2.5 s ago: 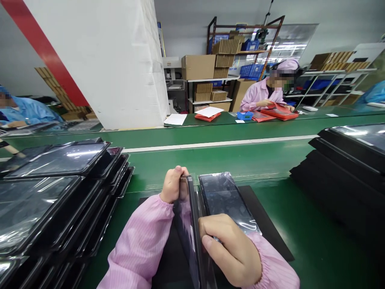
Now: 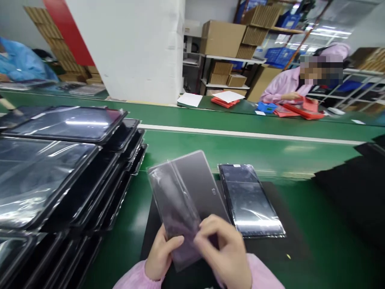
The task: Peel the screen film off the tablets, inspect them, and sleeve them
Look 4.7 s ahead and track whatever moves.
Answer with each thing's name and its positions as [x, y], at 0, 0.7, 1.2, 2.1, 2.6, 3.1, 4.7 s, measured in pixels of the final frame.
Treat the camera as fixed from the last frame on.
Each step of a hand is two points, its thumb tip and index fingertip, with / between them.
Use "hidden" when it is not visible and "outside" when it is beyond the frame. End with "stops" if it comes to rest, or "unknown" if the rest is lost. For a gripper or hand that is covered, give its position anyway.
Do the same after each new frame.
grey tablet: [191, 205] [249, 219] [187, 223] [220, 215] stops
grey tablet: [249, 199] [249, 199] [249, 199] [275, 197] [234, 206] [238, 206] [223, 188]
clear backing film: hidden hidden hidden hidden [254, 211] [249, 208] [222, 175]
left hand: [184, 234]/[181, 219] [186, 222]/[187, 206] [165, 214]/[161, 208] [231, 202]/[215, 183] unknown
right hand: [199, 232]/[201, 246] [244, 223]/[229, 203] [260, 224]/[248, 210] [321, 168]/[314, 163] [260, 191]/[252, 160] [268, 184]/[258, 185] [244, 229]/[247, 233]

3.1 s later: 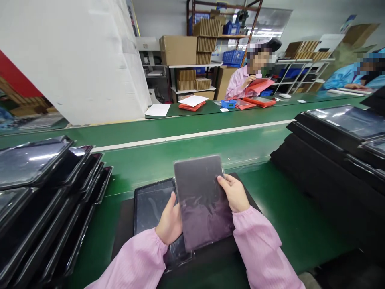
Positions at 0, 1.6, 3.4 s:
grey tablet: [203, 202] [193, 188] [224, 214]
black foam tray: [192, 233] [192, 233] [190, 224]
clear backing film: [203, 202] [163, 180] hidden
left hand: [186, 192]/[200, 194] [184, 218]/[184, 202] [127, 237]/[120, 231]
right hand: [215, 175]/[214, 178] [185, 227]/[188, 230] [260, 216]/[259, 219]

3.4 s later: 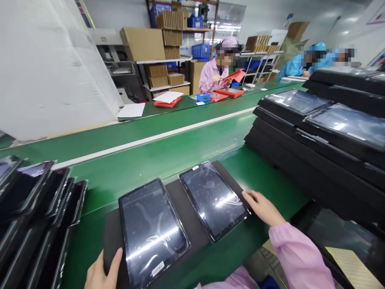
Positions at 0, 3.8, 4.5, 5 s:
grey tablet: [152, 230] [332, 102] [328, 102] [321, 101]
grey tablet: [213, 199] outside outside outside
black foam tray: [183, 217] [362, 128] [364, 127] [382, 122]
left hand: [119, 248]/[111, 244] [275, 90]/[275, 93] [261, 86]/[256, 101] outside
right hand: [242, 193]/[243, 196] outside outside outside

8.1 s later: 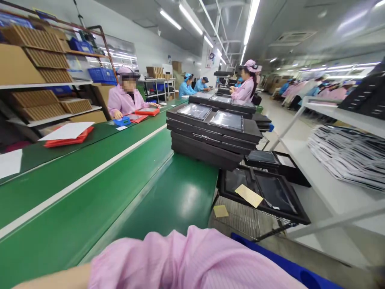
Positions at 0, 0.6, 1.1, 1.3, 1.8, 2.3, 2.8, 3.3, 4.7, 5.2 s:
thin black tray: hidden [177, 225] [151, 245] [138, 266] [138, 254] [137, 246] [132, 250] stops
black tablet: hidden [152, 229] [90, 284] outside outside outside outside stops
black tablet: hidden [169, 226] [157, 236] [143, 252] [138, 243] [137, 240] [135, 247] stops
black tablet: hidden [194, 211] [183, 199] [174, 201] [165, 197] [163, 196] [159, 194] stops
clear screen film: hidden hidden [93, 281] outside outside outside outside outside outside outside
clear screen film: hidden [169, 225] [157, 236] [142, 252] [138, 243] [136, 241] [133, 247] stops

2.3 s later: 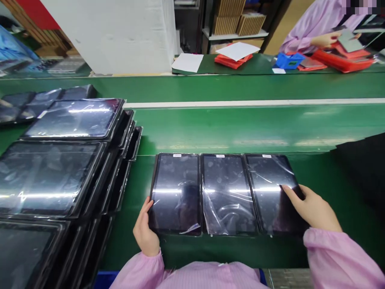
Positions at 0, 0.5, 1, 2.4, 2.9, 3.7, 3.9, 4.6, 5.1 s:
clear screen film: [177, 193] [179, 192] [169, 195] [175, 198] [171, 180] [161, 190] [161, 192] [156, 191] [171, 194]
left hand: [143, 212]/[152, 201] [162, 228]/[145, 208] [166, 229]/[145, 201] [148, 221]/[148, 207] [150, 217]/[147, 210] [149, 214]/[145, 205] [149, 213]/[145, 204] [144, 225]/[137, 233] [193, 240]/[195, 235]
right hand: [284, 185]/[292, 188] [192, 161]/[194, 154] [190, 173]/[189, 176] [215, 188]/[209, 192] [197, 162]/[187, 157] [177, 148]/[174, 144] [177, 148]/[175, 143] [175, 148]/[172, 146] [175, 151]/[173, 151]

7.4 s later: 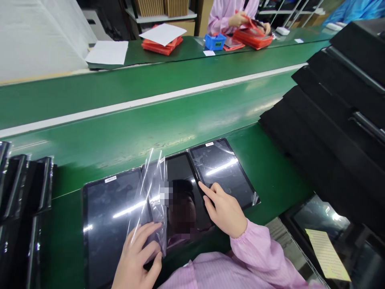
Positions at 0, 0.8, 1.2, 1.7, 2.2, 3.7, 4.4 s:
clear screen film: [150, 205] [170, 207] [180, 197] [204, 211] [210, 215] [175, 202] [175, 202]
left hand: [155, 249]/[156, 255] [161, 259]/[171, 241] [155, 231]/[145, 207] [155, 240]/[143, 206] [156, 242]/[144, 206] [181, 228]/[185, 207] [227, 217]/[225, 220]
right hand: [207, 195]/[198, 182] [195, 184]/[190, 178] [183, 174]/[182, 171] [204, 183]/[206, 187] [209, 188]/[217, 195] [235, 188]/[236, 173] [259, 203]/[252, 183]

